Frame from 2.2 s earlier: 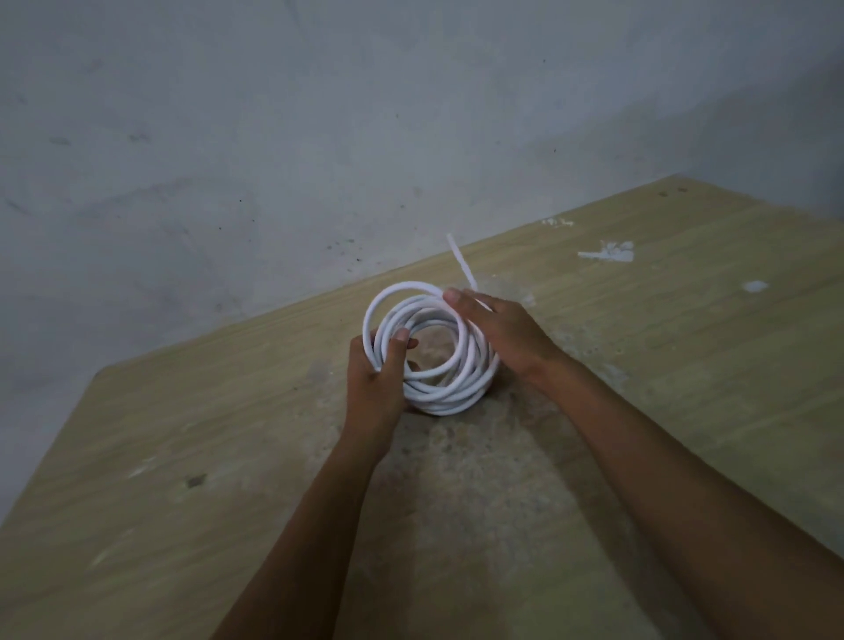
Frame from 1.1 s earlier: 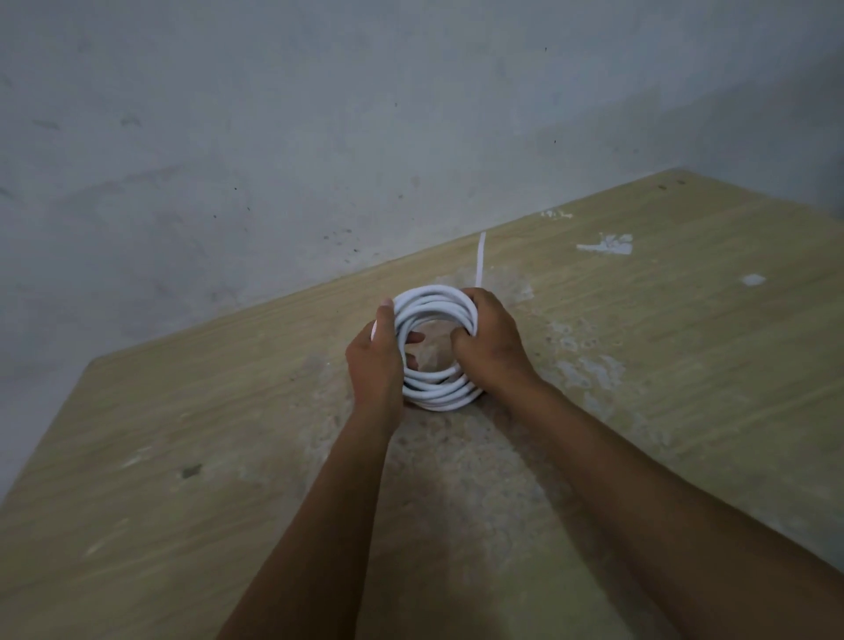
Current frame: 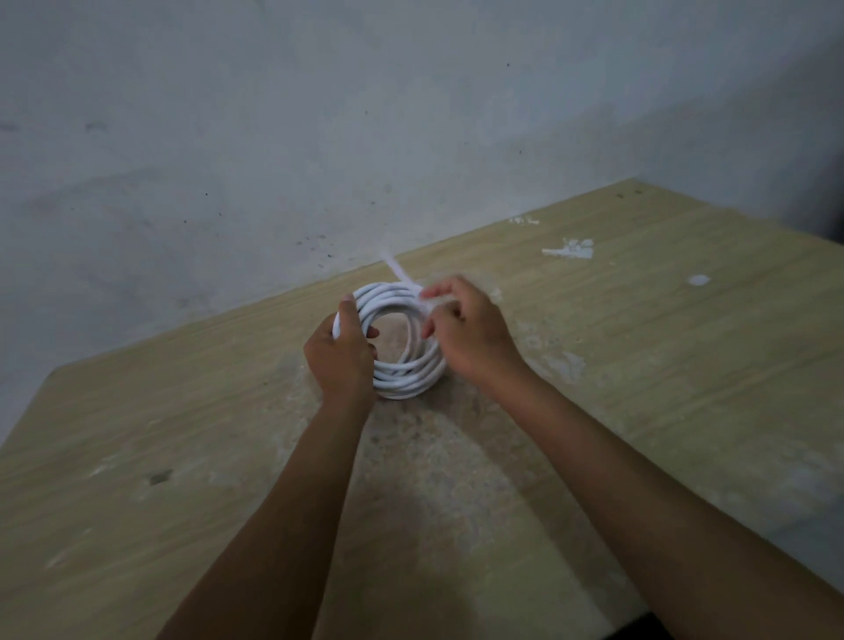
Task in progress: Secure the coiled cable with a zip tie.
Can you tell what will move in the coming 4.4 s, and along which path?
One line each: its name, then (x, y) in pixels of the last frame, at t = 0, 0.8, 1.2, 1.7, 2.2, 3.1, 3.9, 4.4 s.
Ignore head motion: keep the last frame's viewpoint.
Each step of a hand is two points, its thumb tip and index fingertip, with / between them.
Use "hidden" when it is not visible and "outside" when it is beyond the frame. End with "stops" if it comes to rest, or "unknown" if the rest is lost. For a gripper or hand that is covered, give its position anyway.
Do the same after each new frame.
coiled white cable: (394, 340) (377, 343) (375, 343) (397, 340) (399, 339) (399, 340) (408, 341) (412, 341)
white zip tie: (406, 281) (397, 308) (393, 320) (387, 296) (380, 295) (383, 294) (397, 295) (404, 293)
left hand: (345, 296)/(373, 321) (329, 300)/(352, 310) (328, 301)/(351, 313) (350, 295)/(372, 306) (352, 295)/(377, 309) (389, 321)/(372, 283) (404, 317)/(384, 293) (406, 308)/(389, 279)
right hand: (441, 309)/(424, 300) (380, 318)/(361, 325) (389, 315)/(372, 313) (382, 293)/(398, 269) (375, 290)/(373, 276) (380, 283)/(376, 273) (399, 283)/(390, 269) (405, 279)/(396, 278)

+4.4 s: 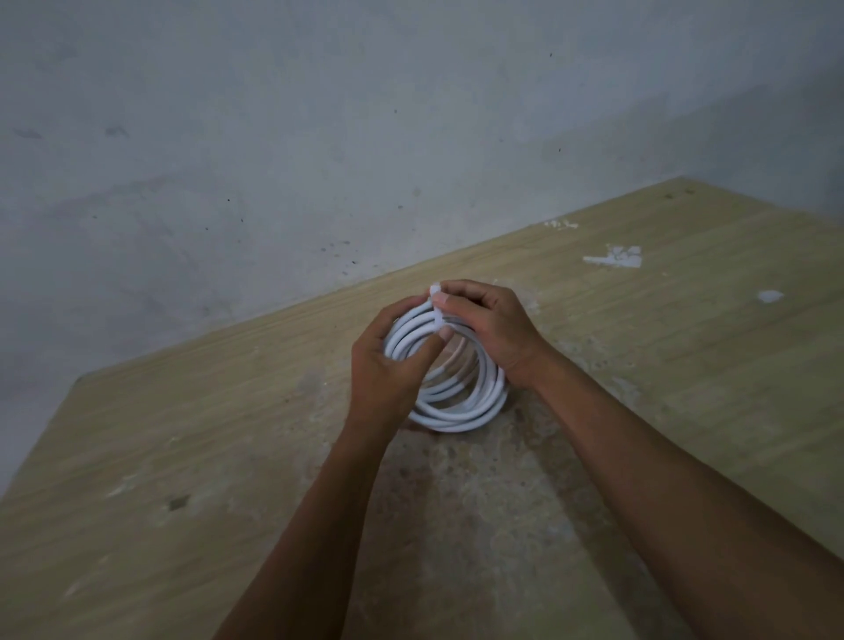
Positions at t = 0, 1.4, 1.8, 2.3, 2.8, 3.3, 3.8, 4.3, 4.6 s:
white zip tie: (438, 311) (440, 307) (439, 310) (436, 309) (437, 302) (454, 299) (453, 300) (438, 301) (437, 300)
left hand: (440, 329)/(421, 297) (443, 328)/(428, 299) (443, 327)/(422, 302) (441, 330)/(432, 314) (436, 323)/(432, 308) (448, 320)/(443, 315) (451, 318)/(445, 317) (441, 320)/(436, 315) (438, 320)/(432, 331)
right hand: (439, 296)/(428, 295) (441, 293)/(430, 287) (437, 301)/(435, 279) (435, 300)/(428, 276) (436, 300)/(428, 288) (452, 297)/(445, 292) (451, 298)/(443, 290) (437, 296)/(434, 289) (438, 283)/(432, 288)

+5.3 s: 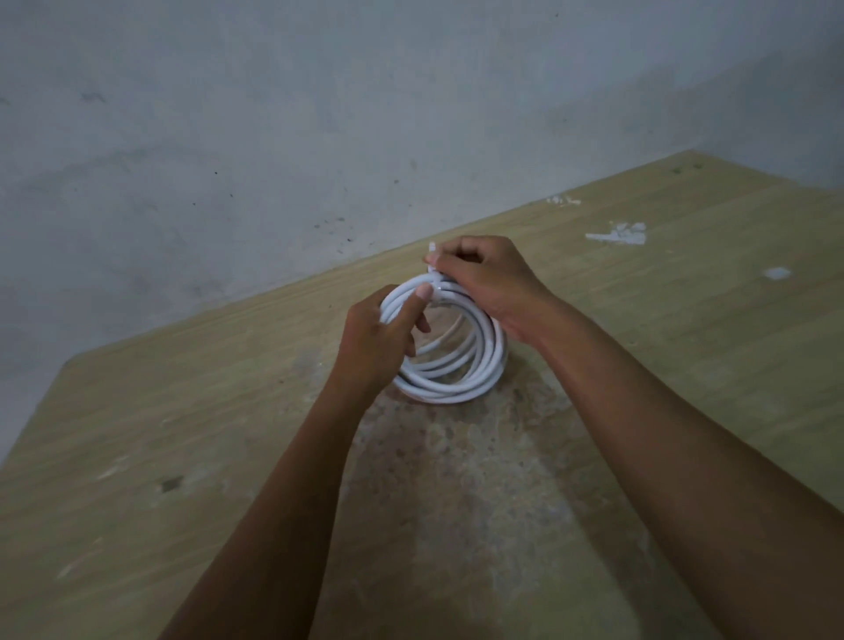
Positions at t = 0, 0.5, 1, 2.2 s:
coiled white cable: (443, 338) (458, 339) (433, 342) (407, 272)
white zip tie: (434, 272) (454, 279) (399, 284) (405, 237)
left hand: (419, 281)/(430, 307) (428, 282)/(442, 286) (371, 288)/(407, 301) (358, 249)/(364, 249)
right hand: (431, 255)/(428, 265) (439, 260)/(437, 266) (440, 278)/(437, 265) (435, 237)/(437, 229)

